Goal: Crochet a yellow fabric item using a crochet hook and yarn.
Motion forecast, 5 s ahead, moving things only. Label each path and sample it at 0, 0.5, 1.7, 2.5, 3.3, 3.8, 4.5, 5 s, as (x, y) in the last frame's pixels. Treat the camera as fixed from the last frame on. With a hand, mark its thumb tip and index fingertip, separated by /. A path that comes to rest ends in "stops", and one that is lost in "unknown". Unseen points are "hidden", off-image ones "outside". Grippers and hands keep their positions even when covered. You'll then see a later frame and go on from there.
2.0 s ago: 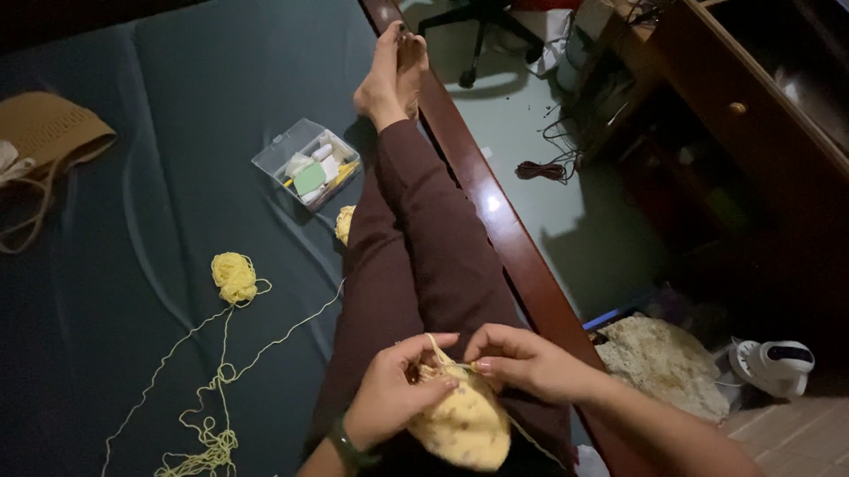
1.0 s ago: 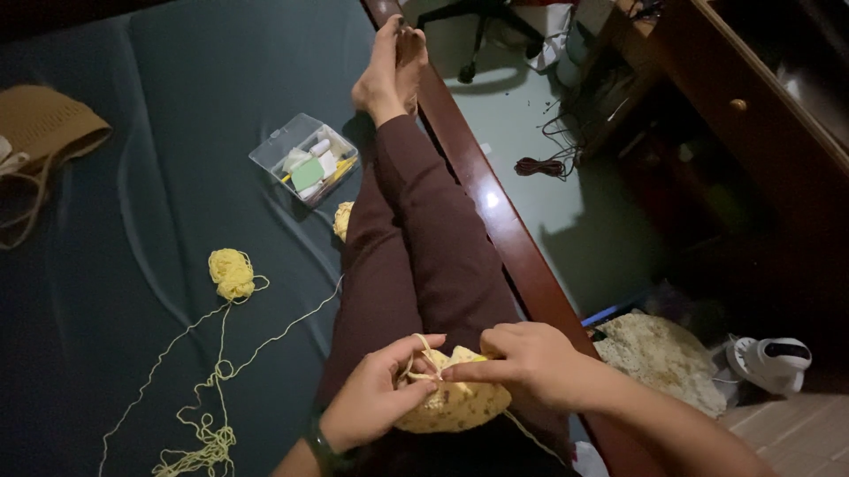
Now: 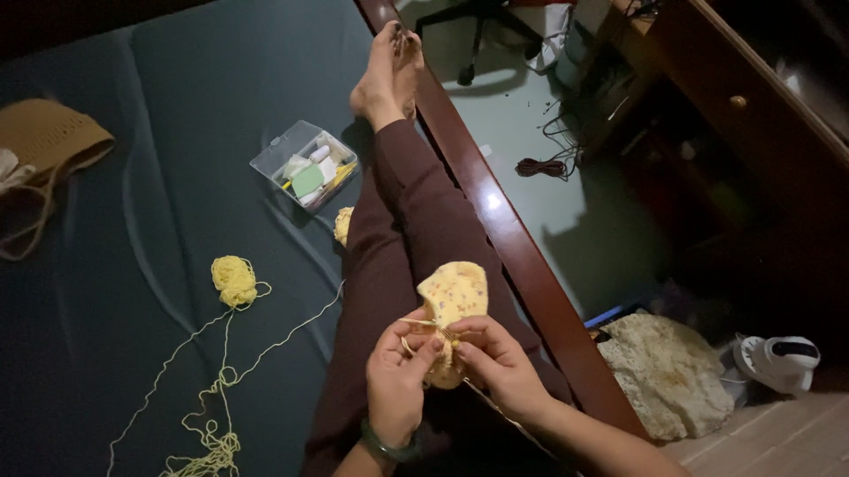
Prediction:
yellow crocheted piece: (451, 311) (443, 354) (460, 402) (447, 430) (449, 375) (436, 327) (447, 383) (429, 321)
yellow-handled crochet hook: (458, 341) (480, 347) (466, 361) (486, 375) (481, 358) (476, 346) (470, 355) (467, 352)
left hand: (438, 339)/(425, 313) (431, 358)/(432, 328) (452, 379)/(442, 319) (443, 401)/(462, 349) (436, 377)/(445, 335) (435, 356)/(432, 324) (434, 368)/(434, 328) (430, 358)/(439, 326)
right hand: (459, 346)/(450, 334) (485, 357)/(462, 348) (481, 363)/(470, 356) (491, 371)/(485, 378) (494, 363)/(454, 365) (490, 351)/(452, 343) (490, 359)/(465, 352) (477, 370)/(441, 347)

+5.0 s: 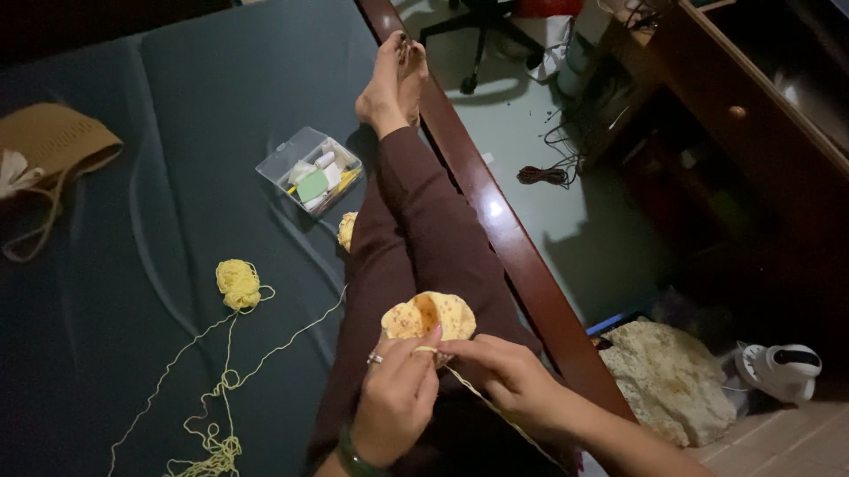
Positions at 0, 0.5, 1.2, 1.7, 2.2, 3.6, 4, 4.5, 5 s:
yellow crocheted piece: (430, 322) (448, 385) (444, 427) (442, 429) (442, 431) (447, 345) (466, 279) (458, 287) (447, 296)
yellow-handled crochet hook: (467, 353) (463, 349) (483, 361) (474, 370) (478, 371) (440, 292) (458, 240) stops
left hand: (430, 358)/(440, 327) (438, 369)/(434, 320) (427, 399)/(453, 349) (428, 400)/(460, 359) (430, 402)/(463, 368) (408, 324)/(406, 340) (443, 268)/(432, 281) (441, 259)/(426, 273) (437, 261)/(418, 277)
right hand: (477, 371)/(441, 348) (479, 356)/(461, 347) (483, 369)/(464, 365) (484, 365)/(470, 369) (488, 368)/(468, 368) (453, 323)/(458, 315) (476, 259)/(487, 227) (478, 246)/(485, 232) (446, 337)/(446, 289)

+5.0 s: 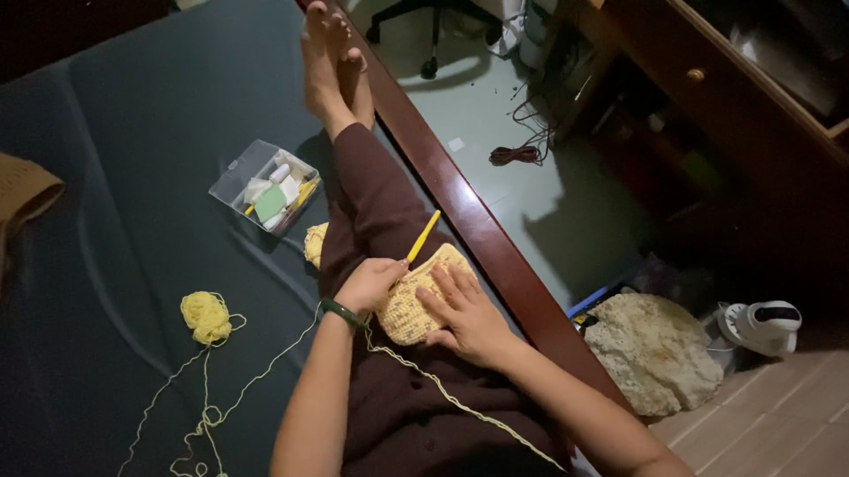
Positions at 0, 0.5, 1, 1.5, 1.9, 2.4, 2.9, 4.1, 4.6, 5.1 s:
yellow crocheted piece: (422, 298) (424, 295) (415, 307) (421, 309) (421, 313) (454, 333) (387, 325) (435, 376) (435, 365) (430, 372)
yellow-handled crochet hook: (422, 238) (427, 239) (417, 259) (419, 271) (433, 279) (466, 296) (398, 285) (438, 337) (431, 328) (436, 335)
left hand: (409, 263)/(391, 282) (410, 264)/(387, 281) (410, 268)/(377, 285) (393, 245)/(401, 294) (401, 248)/(408, 293) (316, 335)/(330, 325) (100, 339)/(118, 317) (371, 354)/(384, 347) (415, 352)/(404, 317) (418, 363)/(417, 333)
right hand: (426, 340)/(420, 292) (424, 352)/(416, 293) (459, 270)/(418, 228) (427, 271)/(423, 262) (429, 300)/(428, 280) (463, 319)/(452, 319) (390, 312)/(371, 308) (434, 363)/(419, 358) (427, 342)/(426, 318) (447, 350)/(419, 346)

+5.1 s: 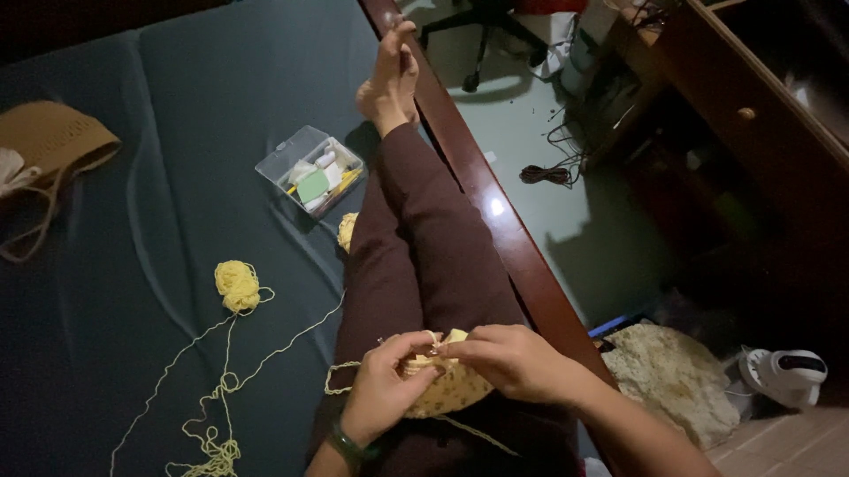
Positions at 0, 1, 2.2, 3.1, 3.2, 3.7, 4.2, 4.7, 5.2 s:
yellow crocheted piece: (447, 380) (448, 389) (449, 379) (443, 393) (443, 394) (448, 391) (452, 385) (454, 368) (446, 347)
yellow-handled crochet hook: (458, 344) (472, 355) (462, 371) (472, 374) (474, 374) (481, 376) (481, 379) (475, 378) (460, 364)
left hand: (435, 369)/(438, 339) (434, 371)/(435, 346) (428, 376)/(429, 353) (436, 384)/(433, 353) (441, 387)/(441, 354) (446, 396)/(445, 371) (446, 394)/(443, 368) (443, 393)/(446, 373) (451, 379)/(441, 352)
right hand: (467, 360)/(440, 353) (476, 355)/(440, 358) (469, 383)/(439, 369) (459, 380)/(446, 368) (467, 382)/(450, 374) (484, 390)/(458, 385) (477, 387)/(455, 381) (472, 390)/(457, 378) (465, 378)/(460, 372)

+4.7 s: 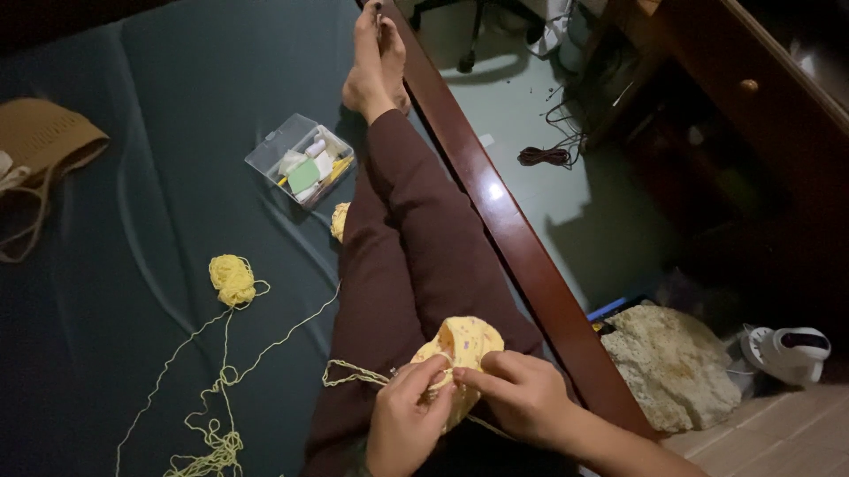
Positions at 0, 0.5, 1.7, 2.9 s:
yellow crocheted piece: (456, 360) (448, 338) (451, 353) (449, 403)
yellow-handled crochet hook: (478, 371) (462, 356) (465, 363) (489, 365)
left hand: (446, 386)/(448, 365) (453, 371)/(442, 344) (451, 376)/(451, 361) (452, 388)/(462, 371)
right hand: (474, 383)/(458, 372) (468, 369)/(463, 363) (487, 377)/(455, 364) (498, 373)/(456, 371)

